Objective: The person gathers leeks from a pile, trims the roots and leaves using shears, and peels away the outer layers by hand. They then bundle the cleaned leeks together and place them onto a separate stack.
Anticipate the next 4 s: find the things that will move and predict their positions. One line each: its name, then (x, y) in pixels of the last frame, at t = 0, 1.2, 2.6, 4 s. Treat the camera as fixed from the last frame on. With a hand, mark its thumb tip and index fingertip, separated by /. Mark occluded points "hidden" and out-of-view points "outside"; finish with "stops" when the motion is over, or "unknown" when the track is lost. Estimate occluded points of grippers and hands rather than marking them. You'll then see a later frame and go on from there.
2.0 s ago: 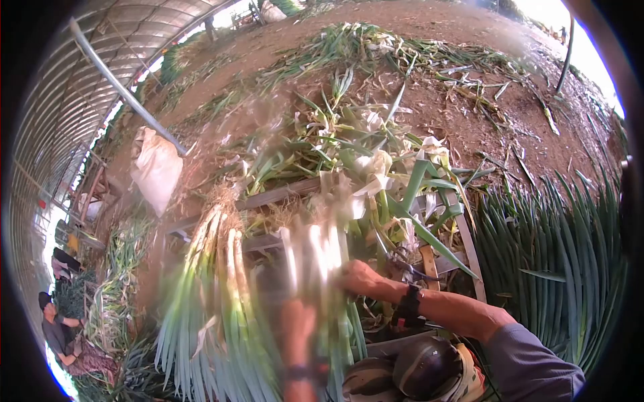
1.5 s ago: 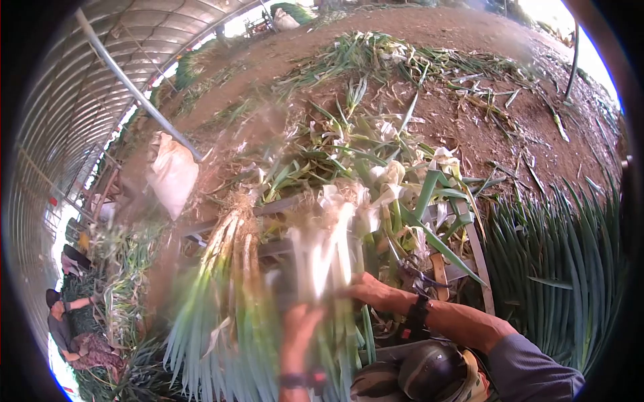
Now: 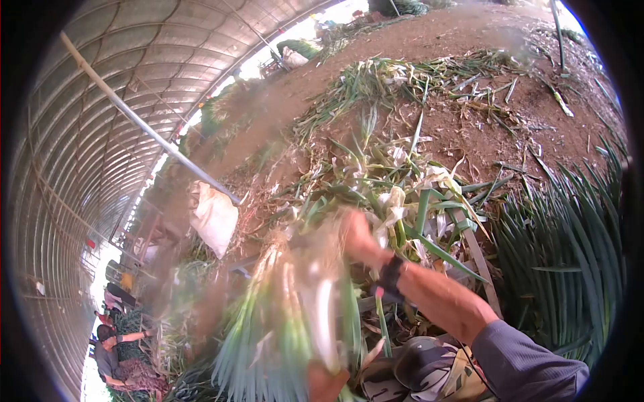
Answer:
bunch of peeled white leeks: (328, 337) (309, 389) (325, 384) outside
handful of leek peelings: (347, 216) (359, 199) (272, 159) (360, 359)
left hand: (345, 367)/(334, 356) outside outside/(336, 393) outside
right hand: (338, 222)/(334, 219) (359, 179)/(353, 182) (294, 142)/(280, 136) (382, 345)/(380, 344)

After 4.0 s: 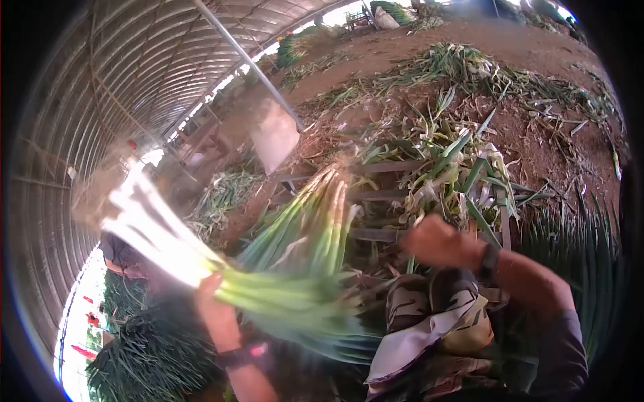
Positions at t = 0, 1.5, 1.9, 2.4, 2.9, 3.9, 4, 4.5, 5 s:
bunch of peeled white leeks: (226, 281) (214, 299) (214, 289) (207, 286) (190, 249) (310, 198) (360, 230) (547, 223) hidden
loose green leek leaf: hidden hidden (307, 297) (370, 196) hidden hidden hidden hidden hidden
left hand: (216, 277)/(214, 256) (191, 297)/(190, 276) (203, 280)/(199, 267) (181, 265)/(177, 259) (170, 224)/(164, 203) (341, 200)/(332, 189) (389, 220)/(383, 208) (492, 251)/(494, 227) (585, 225)/(601, 205)
right hand: (417, 254)/(416, 251) (377, 236)/(372, 213) (329, 327)/(322, 313) (395, 229)/(392, 205) (347, 270)/(334, 231) (402, 200)/(356, 164) (423, 202)/(387, 176) (514, 253)/(519, 225) unknown

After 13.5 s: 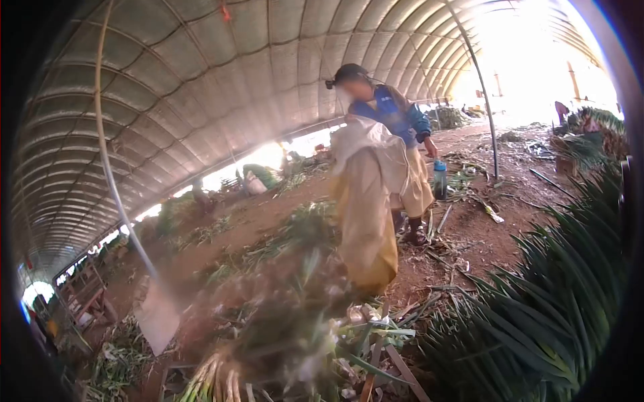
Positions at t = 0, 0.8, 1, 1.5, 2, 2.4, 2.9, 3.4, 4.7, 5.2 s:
bunch of unpeeled leeks: (214, 384) (214, 384) (214, 384) (214, 384) (214, 384) (214, 384) (214, 384) outside outside outside
metal air gun with hose: hidden hidden outside outside outside outside (326, 400) (338, 397) (371, 381) (383, 382)

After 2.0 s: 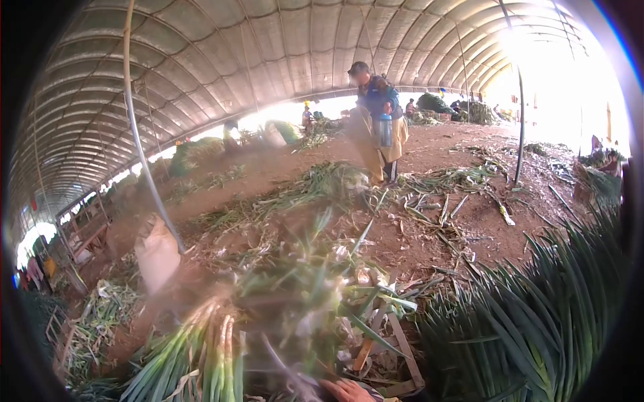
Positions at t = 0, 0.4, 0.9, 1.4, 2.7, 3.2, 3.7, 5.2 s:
bunch of unpeeled leeks: (196, 354) (196, 354) (196, 354) (191, 362) (198, 378) (216, 379) (243, 372) (242, 371)
metal air gun with hose: (305, 386) (307, 385) (334, 356) (336, 357) (369, 346) (380, 349) (391, 342) (440, 189)
long knife with wooden handle: (374, 328) (374, 328) hidden hidden hidden hidden hidden (402, 309)
left hand: outside/(310, 396) outside/(307, 399) outside (192, 387)/(177, 382) (180, 338)/(173, 333) (196, 348)/(192, 349) (222, 354)/(211, 345) (399, 355)/(395, 349)
right hand: outside/(326, 381) outside/(325, 379) (343, 381)/(336, 369) (343, 377)/(345, 354) (367, 367)/(374, 342) (378, 368)/(385, 345) (386, 358)/(394, 339) (424, 219)/(421, 212)

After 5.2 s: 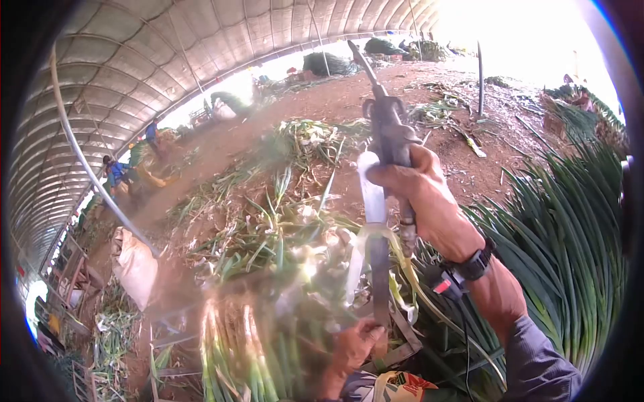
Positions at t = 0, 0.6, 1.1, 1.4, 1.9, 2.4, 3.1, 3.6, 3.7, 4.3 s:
metal air gun with hose: (389, 129) (396, 299) (383, 291) (388, 292) (352, 310) (298, 354) (300, 339) (298, 344) (300, 344) (308, 344)
long knife with wooden handle: (378, 271) (286, 313) (305, 314) (324, 297) (347, 302) stops
left hand: (384, 331)/(378, 322) (292, 344)/(292, 346) (307, 328)/(307, 328) (331, 318)/(331, 315) (316, 311)/(326, 309) (264, 331)/(281, 328) (207, 373)/(191, 363) (246, 369)/(233, 361) (237, 369)/(224, 362) (285, 366)/(267, 354)
right hand: (373, 174)/(370, 163) (411, 311)/(415, 300) (395, 303)/(399, 295) (391, 305)/(402, 296) (354, 328)/(363, 316) (315, 385)/(310, 347) (308, 363)/(312, 341) (307, 367)/(313, 338) (307, 366)/(314, 339) (317, 366)/(320, 339)

